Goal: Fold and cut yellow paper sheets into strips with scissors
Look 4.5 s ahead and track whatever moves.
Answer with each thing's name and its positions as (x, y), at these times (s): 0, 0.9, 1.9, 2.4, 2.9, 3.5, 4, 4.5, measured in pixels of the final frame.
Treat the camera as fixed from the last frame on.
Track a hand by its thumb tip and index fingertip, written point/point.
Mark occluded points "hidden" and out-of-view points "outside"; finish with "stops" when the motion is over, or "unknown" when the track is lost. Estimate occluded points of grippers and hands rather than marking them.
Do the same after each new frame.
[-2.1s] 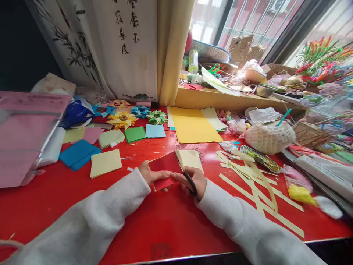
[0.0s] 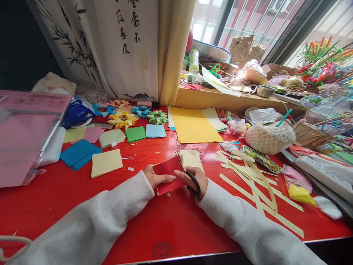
black-handled scissors: (188, 177) (204, 165) (216, 142) (167, 164) (175, 163) stops
red paper square: (169, 174) (161, 163) (159, 163) (144, 154) (148, 157) stops
pale yellow paper offcuts: (191, 160) (191, 160) (191, 160) (191, 160) (191, 160) (191, 163) (206, 166) (249, 167)
left hand: (178, 177)/(176, 178) (168, 166)/(163, 165) (168, 166)/(163, 166) (151, 157)/(152, 152) (155, 161)/(155, 157) stops
right hand: (175, 174)/(180, 180) (211, 163)/(199, 146) (225, 141)/(219, 133) (171, 161)/(159, 150) (205, 168)/(190, 146) (196, 167)/(194, 154) (210, 160)/(210, 157) (251, 153)/(252, 149)

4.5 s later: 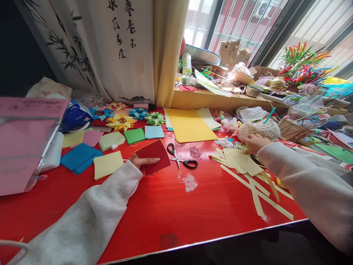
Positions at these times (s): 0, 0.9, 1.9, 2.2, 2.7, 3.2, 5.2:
red paper square: (153, 156) (154, 156) (153, 156) (153, 157) (157, 159) (165, 165) (150, 153)
left hand: (160, 159)/(160, 156) (160, 159)/(160, 156) (160, 158)/(159, 157) (160, 158)/(159, 157) (163, 163)/(161, 159) (169, 169)/(169, 162) (105, 167)/(100, 166)
right hand: (243, 149)/(244, 144) (208, 146)/(209, 143) (195, 168)/(192, 163) (198, 169)/(194, 163) (187, 176)/(186, 167) (173, 160)/(179, 162) (123, 168)/(120, 165)

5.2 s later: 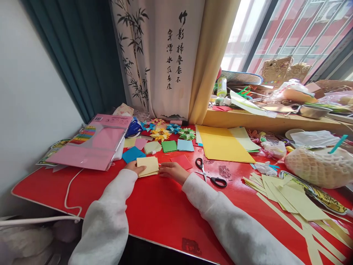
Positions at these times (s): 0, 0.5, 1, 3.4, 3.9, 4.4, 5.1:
stack of pale yellow squares: (148, 166) (150, 165) (158, 166) (144, 168) stops
yellow-green paper squares: (130, 142) (130, 142) (130, 142) hidden (137, 141) (147, 146) (179, 160)
pink paper squares: (141, 143) (141, 143) (141, 143) hidden hidden hidden (194, 162)
left hand: (147, 165)/(144, 164) (153, 167)/(148, 159) (158, 171)/(150, 150) unknown
right hand: (161, 169)/(159, 166) (160, 173)/(154, 167) (164, 169)/(163, 160) (149, 168)/(148, 158) (149, 169)/(147, 159) (147, 168)/(148, 159) (192, 158)/(187, 156)

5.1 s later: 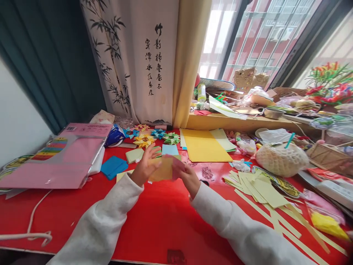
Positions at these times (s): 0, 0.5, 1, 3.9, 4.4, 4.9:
yellow-green paper squares: (160, 169) (184, 183) (184, 190) (123, 124) stops
pink paper squares: (176, 169) (180, 187) hidden hidden hidden hidden
stack of dark blue squares: (114, 167) (114, 167) (114, 167) (115, 166) (116, 158) (118, 147)
left hand: (161, 162)/(156, 144) (178, 190)/(178, 169) (178, 190)/(187, 176) (113, 170)/(112, 156) unknown
right hand: (174, 165)/(170, 163) (185, 190)/(187, 178) (189, 190)/(187, 179) unknown

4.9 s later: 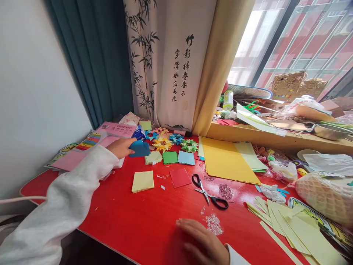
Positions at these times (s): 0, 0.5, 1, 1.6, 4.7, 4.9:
stack of dark blue squares: (140, 149) (196, 193) (199, 193) (199, 196) hidden (140, 160)
stack of pale green squares: (154, 158) (154, 158) (154, 158) (154, 158) (155, 154) (177, 174)
left hand: (138, 154)/(139, 149) (188, 192)/(193, 174) (191, 199)/(202, 185) (192, 199)/(202, 185) (153, 154)/(151, 151) (168, 172)/(173, 170)
right hand: (187, 247)/(179, 223) (199, 198)/(198, 192) (200, 200)/(208, 183) (200, 202)/(204, 195) (201, 200)/(201, 194) (198, 204)/(202, 192)

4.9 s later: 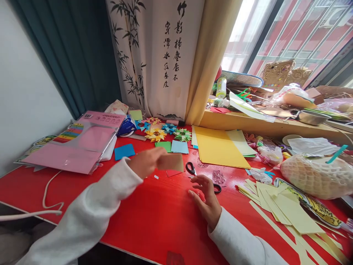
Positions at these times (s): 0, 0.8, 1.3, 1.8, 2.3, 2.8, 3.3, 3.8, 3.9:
stack of pale green squares: (170, 162) (194, 187) (183, 190) (145, 145) (145, 145) (145, 145) (145, 145) hidden hidden
left hand: (161, 161)/(165, 159) (186, 191)/(194, 180) (175, 177)/(177, 180) (141, 140)/(141, 139) (157, 140)/(161, 134) (153, 135)/(158, 127) (161, 134)/(162, 128) (164, 152)/(166, 141) (164, 152)/(165, 141)
right hand: (192, 191)/(197, 178) (195, 191)/(197, 181) (192, 194)/(190, 188) (194, 190)/(192, 186) stops

